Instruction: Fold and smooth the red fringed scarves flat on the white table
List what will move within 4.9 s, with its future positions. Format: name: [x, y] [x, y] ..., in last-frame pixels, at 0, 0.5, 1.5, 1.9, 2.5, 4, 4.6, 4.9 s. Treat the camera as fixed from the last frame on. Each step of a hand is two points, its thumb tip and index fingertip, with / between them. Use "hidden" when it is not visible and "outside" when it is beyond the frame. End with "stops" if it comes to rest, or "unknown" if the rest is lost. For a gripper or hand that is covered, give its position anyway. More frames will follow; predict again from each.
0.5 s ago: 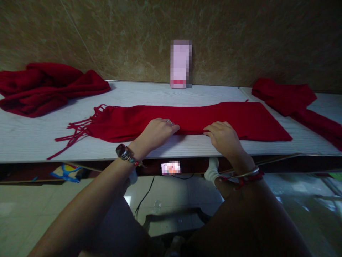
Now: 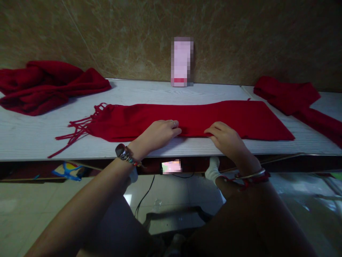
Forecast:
left hand: [176, 133]/[175, 134] [176, 134]/[180, 134] [174, 133]/[175, 133] [175, 132]/[175, 133] [178, 141]/[185, 139] [168, 123]/[168, 118] [180, 129]/[178, 117] [181, 129]/[173, 115]
right hand: [210, 133]/[202, 135] [208, 133]/[204, 137] [193, 133]/[193, 135] [194, 131]/[194, 136] [196, 137]/[192, 140] [198, 138]/[193, 142] [195, 138]/[193, 143] [192, 129]/[188, 122]

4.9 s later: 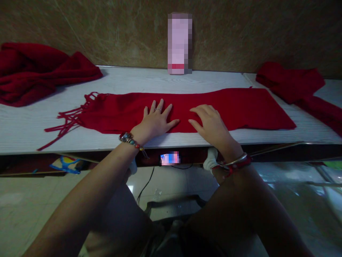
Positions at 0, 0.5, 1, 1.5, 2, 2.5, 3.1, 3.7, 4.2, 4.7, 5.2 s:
right hand: [190, 119]/[186, 112] [184, 125]/[182, 114] [188, 133]/[181, 124] [183, 110]/[183, 99] [196, 117]/[193, 107] [174, 114]/[172, 104] [208, 118]/[204, 109] [199, 114]/[196, 103] [224, 112]/[222, 106] [235, 110]/[235, 102] [182, 108]/[179, 98]

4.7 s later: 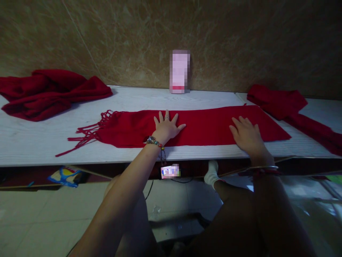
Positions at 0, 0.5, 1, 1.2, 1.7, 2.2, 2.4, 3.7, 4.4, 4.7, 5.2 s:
right hand: [230, 126]/[230, 119] [182, 123]/[180, 114] [199, 118]/[201, 111] [183, 122]/[182, 113] [205, 118]/[206, 111] [196, 133]/[194, 123] [207, 130]/[207, 122] [197, 138]/[194, 128] [179, 129]/[178, 118] [174, 129]/[173, 120] [175, 129]/[174, 121]

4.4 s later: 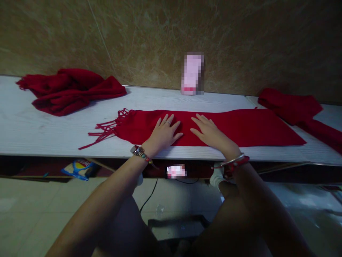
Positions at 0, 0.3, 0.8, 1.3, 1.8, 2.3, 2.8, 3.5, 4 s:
left hand: [181, 133]/[179, 122] [153, 121]/[148, 113] [126, 114]/[124, 111] [131, 114]/[125, 109] [121, 109]/[121, 94] [140, 113]/[141, 111] [155, 119]/[155, 110] [150, 143]/[152, 135] [130, 129]/[137, 125]

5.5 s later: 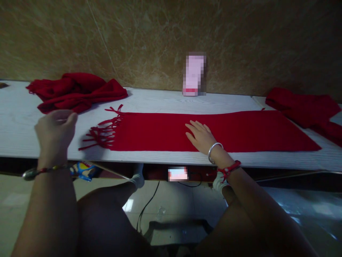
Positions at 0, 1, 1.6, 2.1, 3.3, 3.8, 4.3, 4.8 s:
left hand: [79, 115]/[76, 112] [152, 131]/[152, 122] [170, 124]/[166, 115] [149, 115]/[141, 111] [156, 121]/[148, 113] [156, 121]/[148, 113] [155, 129]/[151, 120] [160, 129]/[156, 119]
right hand: [187, 133]/[185, 125] [188, 133]/[185, 125] [187, 133]/[185, 125] [187, 134]/[183, 125] [179, 124]/[176, 116] [205, 121]/[205, 112] [189, 138]/[187, 127] [216, 132]/[216, 122]

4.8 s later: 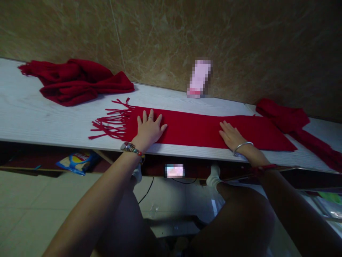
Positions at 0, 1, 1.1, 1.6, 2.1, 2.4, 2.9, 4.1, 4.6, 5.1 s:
red fringed scarf: [193, 131] [193, 131] [193, 131] [201, 131] stops
left hand: [167, 124]/[162, 115] [172, 127]/[166, 118] [164, 124]/[159, 116] [133, 117]/[130, 112] [126, 117]/[124, 113] [122, 116]/[120, 112] [125, 111]/[127, 108] [130, 102]/[124, 102] [116, 109]/[109, 116] [125, 110]/[124, 121]
right hand: [217, 131]/[216, 123] [213, 134]/[212, 126] [198, 133]/[197, 124] [160, 124]/[159, 113] [160, 122]/[158, 113] stops

